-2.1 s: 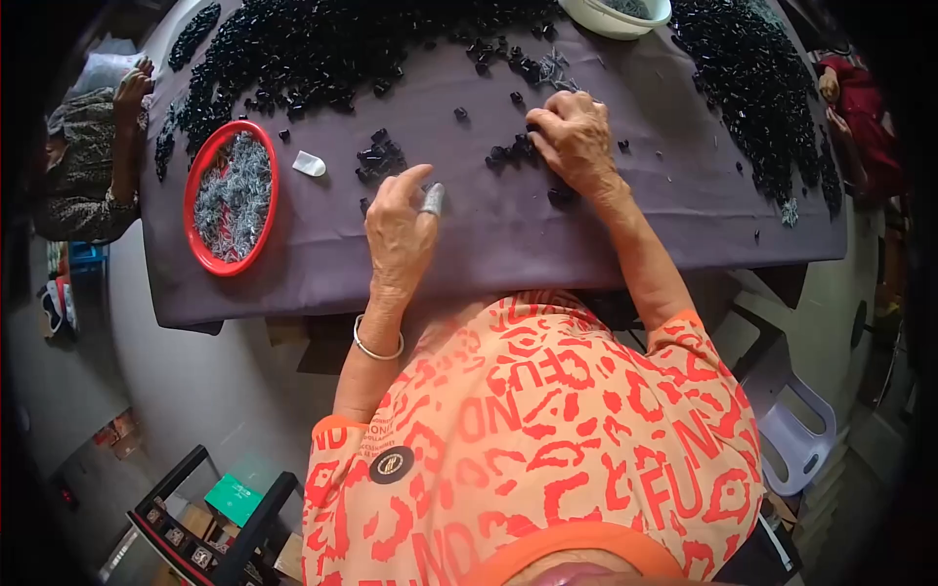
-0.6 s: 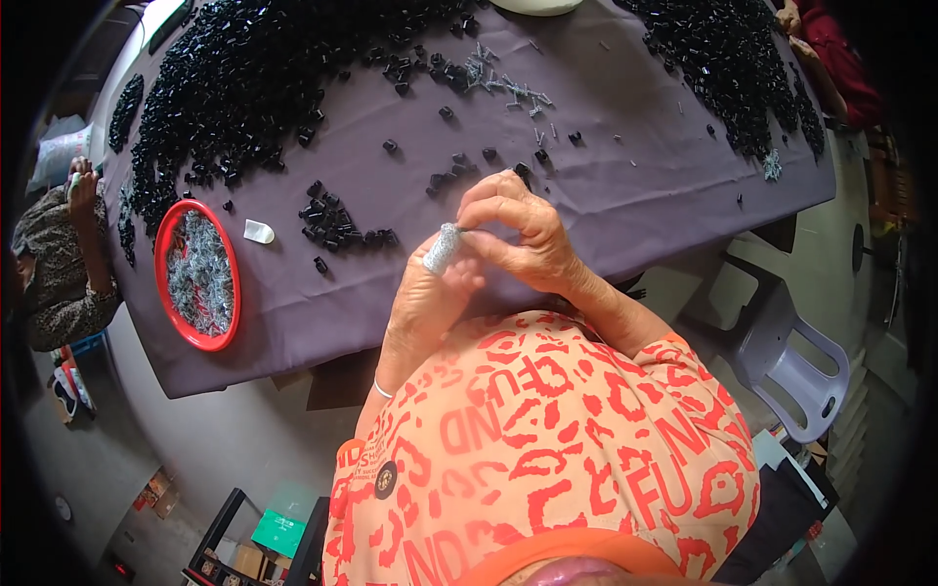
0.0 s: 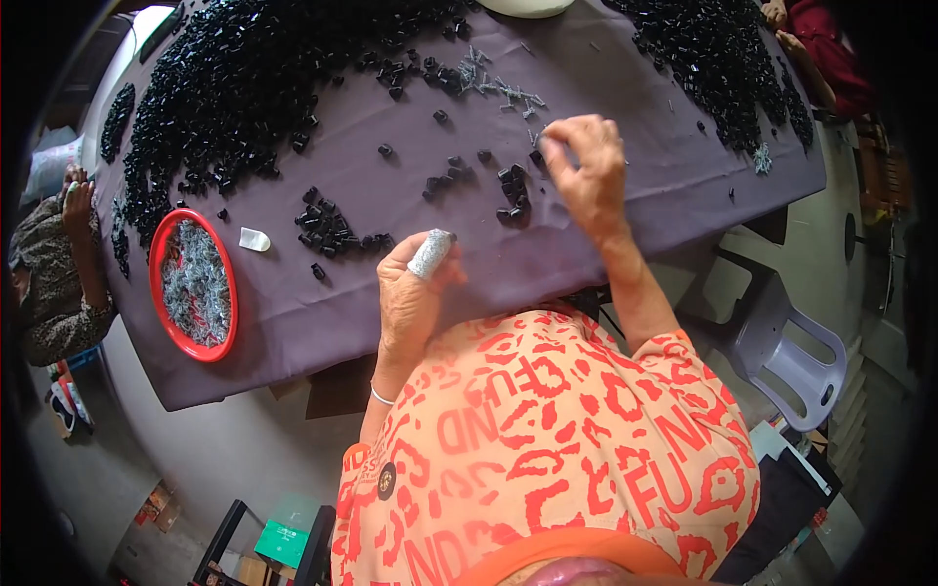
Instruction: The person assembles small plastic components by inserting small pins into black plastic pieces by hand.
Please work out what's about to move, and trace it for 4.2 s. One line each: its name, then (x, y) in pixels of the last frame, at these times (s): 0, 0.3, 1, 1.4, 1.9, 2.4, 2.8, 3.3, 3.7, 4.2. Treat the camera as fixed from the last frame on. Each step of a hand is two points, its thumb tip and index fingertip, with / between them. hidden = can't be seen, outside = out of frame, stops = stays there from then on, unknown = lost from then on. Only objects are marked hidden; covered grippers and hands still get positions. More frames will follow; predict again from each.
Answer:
small black plastic piece: (451, 236) (435, 234) (439, 234) (438, 238) (437, 240) (437, 243) (432, 233) (424, 235) (431, 234) (420, 239)
small black plastic piece: (485, 155) (485, 155) (485, 155) (485, 155) (485, 155) (485, 155) (485, 155) (485, 155) (489, 130) (470, 193)
left hand: (433, 244)/(445, 236) (417, 241)/(427, 232) (417, 243)/(434, 231) (421, 250)/(430, 234) (429, 251)/(434, 239) (426, 251)/(435, 239) (418, 241)/(430, 229) (426, 250)/(424, 238) (420, 246)/(429, 235) (405, 250)/(418, 241)
right hand: (550, 141)/(550, 135) (546, 130)/(549, 126) (460, 234)/(455, 227) (461, 238)/(457, 230) (453, 244)/(447, 241) (449, 243)/(444, 238) (443, 232)/(438, 229) (479, 185)/(472, 173) (484, 137)/(482, 123) (470, 203)/(462, 185)

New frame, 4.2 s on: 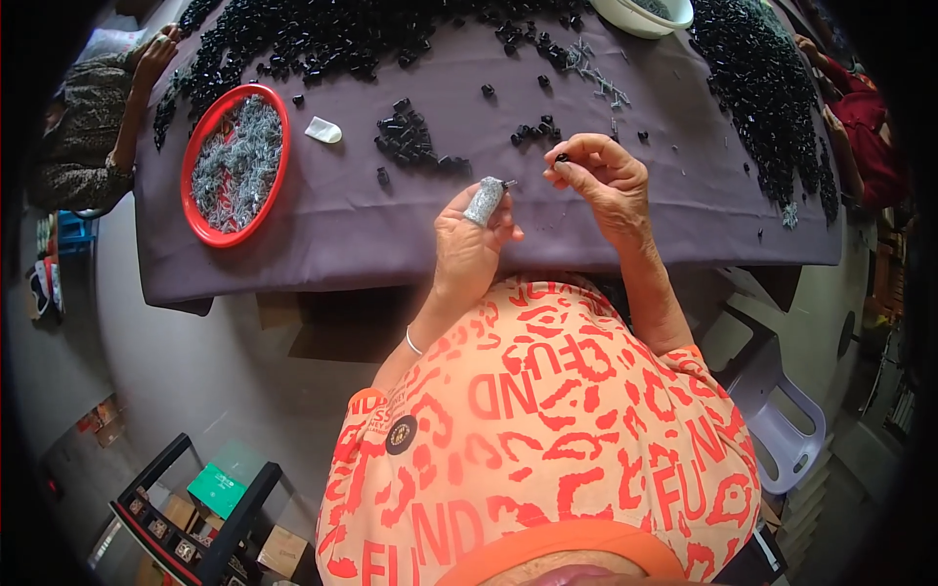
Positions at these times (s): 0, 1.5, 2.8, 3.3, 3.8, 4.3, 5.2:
small black plastic piece: (504, 185) (532, 211) (534, 181) (528, 186) hidden hidden hidden
small black plastic piece: (561, 158) (538, 211) (542, 183) (534, 186) hidden hidden hidden
left hand: (487, 189)/(500, 187) (521, 215)/(527, 209) (517, 185)/(537, 179) (518, 208)/(522, 181) (524, 191)/(527, 182) (509, 204)/(520, 195) (500, 190)/(503, 183)
right hand: (561, 166)/(559, 147) (552, 219)/(547, 205) (543, 186)/(549, 172) (539, 194)/(539, 178) (536, 196)/(531, 169) (496, 219)/(492, 177) (614, 154)/(623, 147)

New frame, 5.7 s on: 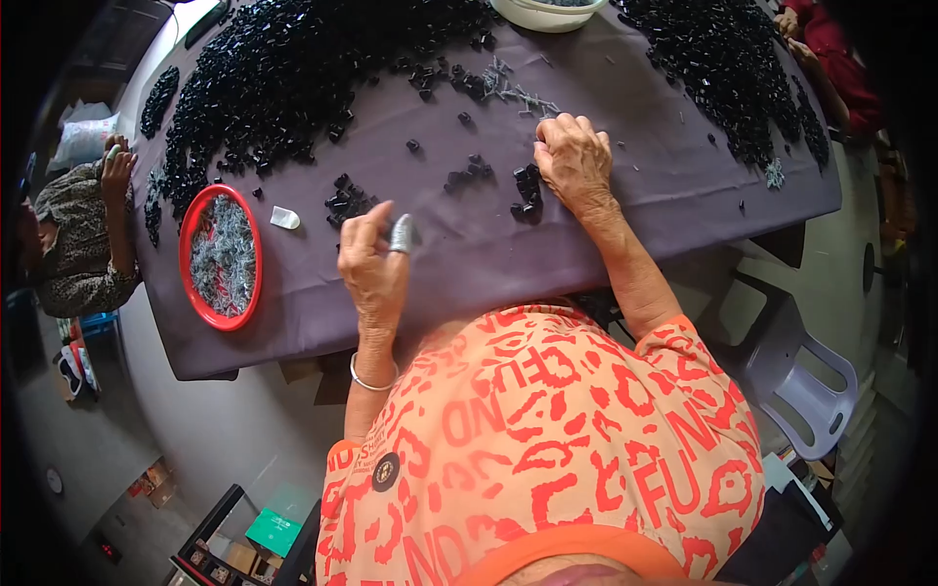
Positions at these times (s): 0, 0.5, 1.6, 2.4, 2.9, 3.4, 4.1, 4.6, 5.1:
small black plastic piece: hidden hidden hidden (475, 178) (480, 211) (478, 233) (464, 230) (455, 228) (460, 234)
small gray pin: hidden hidden (522, 159) (506, 176) (484, 210) hidden hidden (475, 199) (464, 234)
left hand: (401, 225)/(390, 207) (408, 193)/(401, 173) (473, 163)/(481, 147) (455, 183)/(464, 169) (469, 218)/(475, 201) (467, 243)/(472, 228) (455, 239)/(456, 225) (445, 238)/(449, 222) (450, 242)/(455, 227)
right hand: (539, 145)/(545, 141) (533, 161)/(528, 152) (533, 162)/(533, 154) (511, 180)/(508, 171) (497, 211)/(494, 201) (489, 231)/(488, 225) (494, 205)/(490, 198) (481, 202)/(483, 198) (478, 232)/(471, 227)

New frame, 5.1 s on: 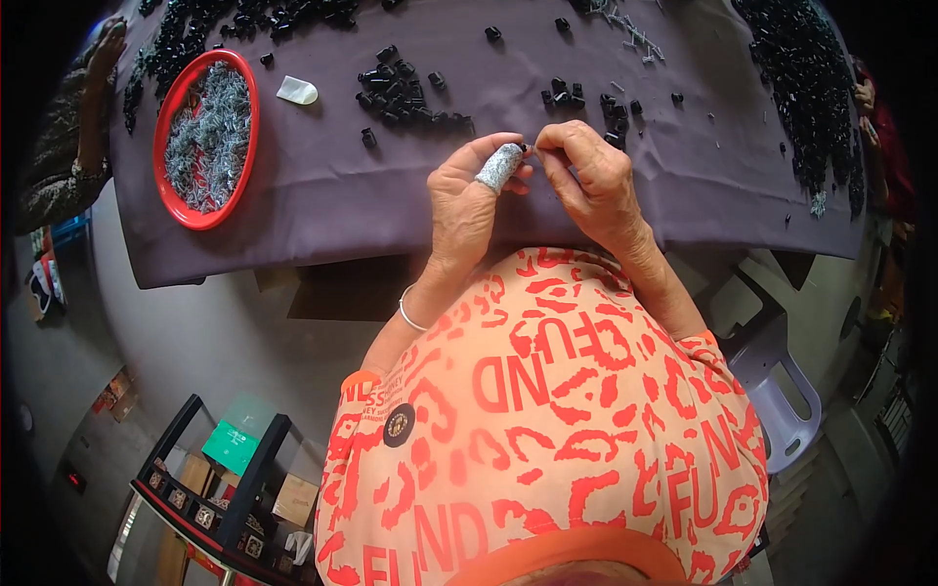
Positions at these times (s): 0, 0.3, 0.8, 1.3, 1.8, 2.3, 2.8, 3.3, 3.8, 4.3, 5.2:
small black plastic piece: (523, 146) (528, 150) (523, 150) (525, 135) (522, 135) (527, 133) (538, 145) (540, 151) (544, 149) hidden hidden
small black plastic piece: hidden hidden hidden (563, 80) (568, 107) (584, 118) (566, 143) (553, 149) (553, 149) hidden hidden
left hand: (510, 153)/(518, 137) (518, 156)/(524, 142) (509, 153)/(521, 141) (505, 137)/(518, 125) (502, 140)/(514, 128) (508, 136)/(521, 124) (525, 148)/(534, 133) (531, 158)/(535, 136) (532, 156)/(538, 137) (522, 162)/(535, 132) (520, 177)/(525, 165)
right hand: (547, 150)/(544, 142) (548, 155)/(545, 149) (536, 160)/(537, 147) (563, 83)/(570, 72) (570, 117)/(566, 87) (588, 125)/(586, 104) (571, 155)/(570, 134) (563, 162)/(561, 144) (561, 160)/(559, 142) (550, 158)/(544, 146) (482, 187)/(472, 135)

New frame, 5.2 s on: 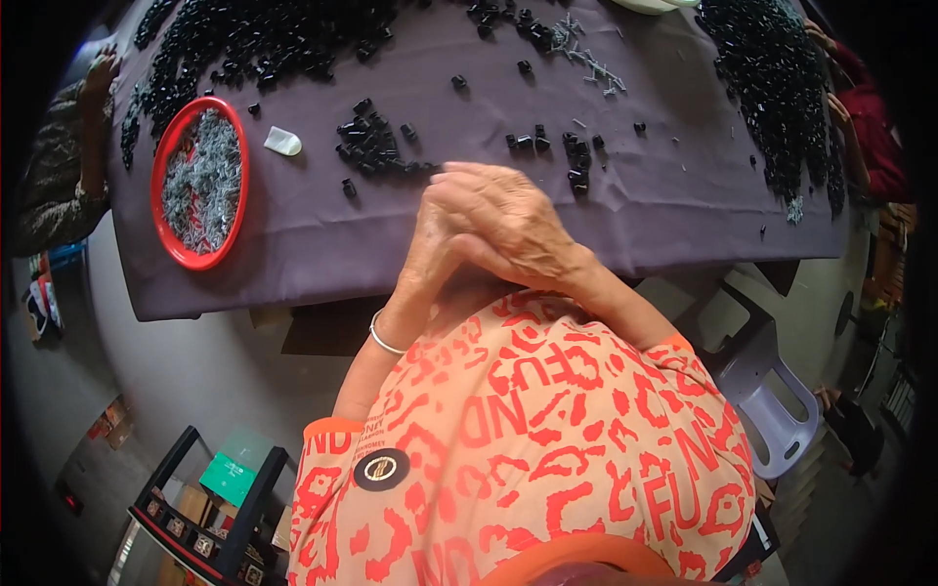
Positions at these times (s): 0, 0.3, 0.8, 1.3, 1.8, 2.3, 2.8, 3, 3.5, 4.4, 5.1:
small black plastic piece: (511, 142) (511, 142) (522, 154) (533, 167) (527, 174) (537, 199) (530, 177) (513, 165) (512, 175) (513, 207) (517, 206)
small gray pin: hidden hidden hidden hidden hidden hidden hidden (575, 127) (523, 176) (518, 205) (521, 206)
left hand: (492, 217)/(497, 205) (490, 196)/(481, 186) (434, 176)/(437, 148) (500, 182)/(504, 167) (511, 176)/(530, 179) (516, 197)/(531, 202) (511, 188)/(525, 184) (498, 173)/(511, 168) (496, 186)/(509, 175) (502, 216)/(511, 203) (506, 214)/(518, 209)
right hand: (454, 230)/(442, 183) (455, 228)/(443, 182) (511, 142)/(515, 132) (537, 177)/(546, 145) (538, 184)/(532, 165) (536, 212)/(538, 195) (568, 172)/(573, 156) (587, 133)/(591, 123) (544, 182)/(538, 172) (532, 213)/(531, 204) (534, 211)/(529, 206)

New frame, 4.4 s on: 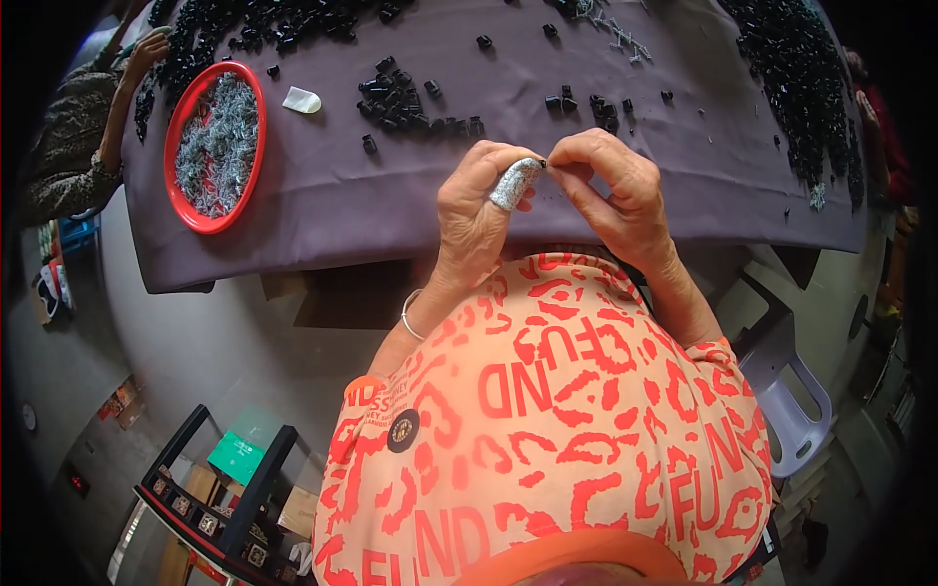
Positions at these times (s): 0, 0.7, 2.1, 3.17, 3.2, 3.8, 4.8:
small black plastic piece: (553, 104) (553, 104) (571, 152) (551, 167) (551, 168) (554, 158) hidden
left hand: (529, 174)/(538, 162) (533, 174)/(545, 169) (516, 170)/(529, 165) (530, 180)/(534, 171) (530, 180)/(534, 171) (542, 172)/(545, 153) (542, 150)/(538, 147)
right hand: (560, 172)/(559, 161) (562, 172)/(557, 164) (578, 159)/(575, 137) (564, 181)/(559, 162) (564, 182)/(558, 162) (564, 167)/(565, 153) (555, 160)/(546, 131)

